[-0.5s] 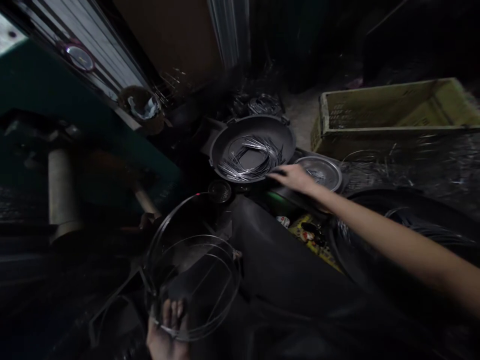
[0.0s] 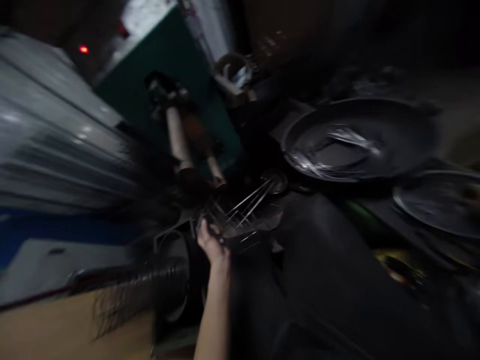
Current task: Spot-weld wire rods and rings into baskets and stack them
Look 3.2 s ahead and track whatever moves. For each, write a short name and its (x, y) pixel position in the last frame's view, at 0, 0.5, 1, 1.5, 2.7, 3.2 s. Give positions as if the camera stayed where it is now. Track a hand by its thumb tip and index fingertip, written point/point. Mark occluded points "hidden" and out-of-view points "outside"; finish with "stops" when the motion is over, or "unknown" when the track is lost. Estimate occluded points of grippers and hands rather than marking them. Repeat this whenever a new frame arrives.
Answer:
round wire basket with handle: (239, 218) (213, 221) (204, 222) (206, 223) (204, 224) (201, 226)
left hand: (203, 220)/(208, 229) (183, 228)/(190, 228) (180, 225)/(189, 230) (179, 222)/(189, 229) (174, 226)/(185, 234) (174, 227)/(185, 233)

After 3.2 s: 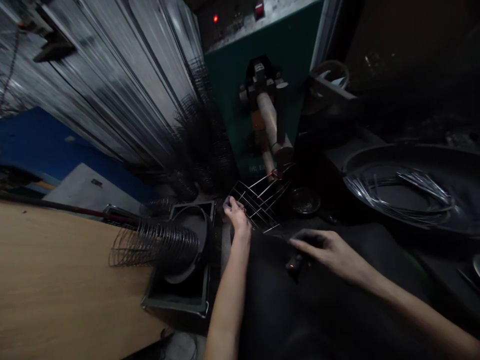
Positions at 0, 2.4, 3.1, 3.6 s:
round wire basket with handle: (255, 204) (264, 207) (262, 202) (264, 202)
left hand: (231, 194)/(235, 204) (240, 205)/(245, 207) (236, 199)/(243, 202) (239, 193)/(246, 196)
right hand: (291, 242)/(293, 243) (389, 216)/(386, 217) (287, 188)/(288, 192) (286, 186)/(288, 188)

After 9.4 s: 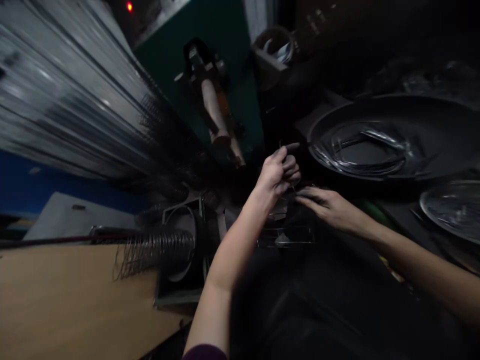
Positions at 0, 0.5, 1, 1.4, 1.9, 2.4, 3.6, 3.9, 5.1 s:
round wire basket frame: (283, 234) (279, 238) (259, 210) (252, 197) (246, 185) (242, 183) (242, 187) (242, 187) (244, 191)
bent wire rod: (291, 180) (258, 192) (245, 175) (239, 176) (237, 169) hidden hidden hidden hidden
bent wire rod: hidden hidden hidden hidden hidden hidden (357, 143) (360, 145) (241, 171)
left hand: (282, 149)/(298, 149) (264, 239)/(246, 204) (253, 211)/(225, 191) (246, 197)/(217, 179) (240, 189)/(210, 168) (237, 185)/(209, 164) (246, 234)/(242, 221) (365, 169)/(363, 171) (229, 189)/(206, 172)
right hand: (292, 191)/(291, 200) (257, 199)/(258, 201) (239, 168)/(235, 167) (228, 161)/(233, 160) (226, 157)/(235, 155) unknown

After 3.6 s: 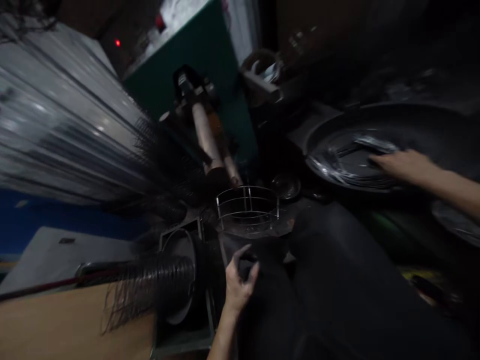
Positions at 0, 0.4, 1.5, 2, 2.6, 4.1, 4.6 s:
round wire basket frame: (247, 208) (247, 208) (250, 211) (245, 209) (247, 207) (297, 271) (295, 274)
bent wire rod: (371, 155) (389, 163) (246, 189) (239, 196) (242, 186) (277, 227) (279, 228)
left hand: (256, 264)/(250, 247) (405, 194)/(397, 193) (233, 209)/(207, 192) (231, 208)/(208, 192) (229, 207)/(205, 190) (294, 241)/(291, 240) (281, 222)/(283, 222)
right hand: (372, 156)/(380, 157) (391, 113)/(417, 116) (239, 171)/(240, 173) (229, 176)/(239, 176) (230, 167)/(235, 166) (272, 216)/(265, 206) unknown

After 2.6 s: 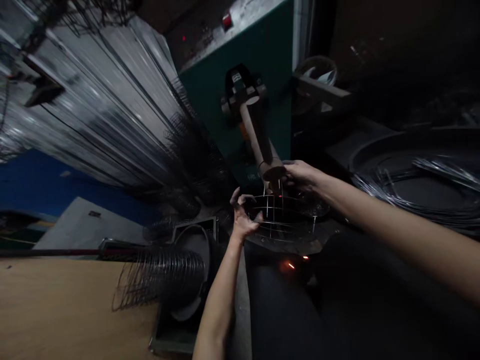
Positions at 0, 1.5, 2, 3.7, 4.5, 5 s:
round wire basket frame: (282, 215) (340, 300) (337, 302) (285, 212) (286, 215) (281, 215)
bent wire rod: (282, 192) (325, 244) (328, 245) hidden (294, 191) (281, 202)
left hand: (262, 211)/(240, 188) (357, 266)/(345, 263) (336, 239)/(331, 240) (281, 219)/(257, 199) (272, 214)/(250, 197) (264, 214)/(242, 199)
right hand: (271, 169)/(278, 169) (317, 231)/(306, 218) unknown

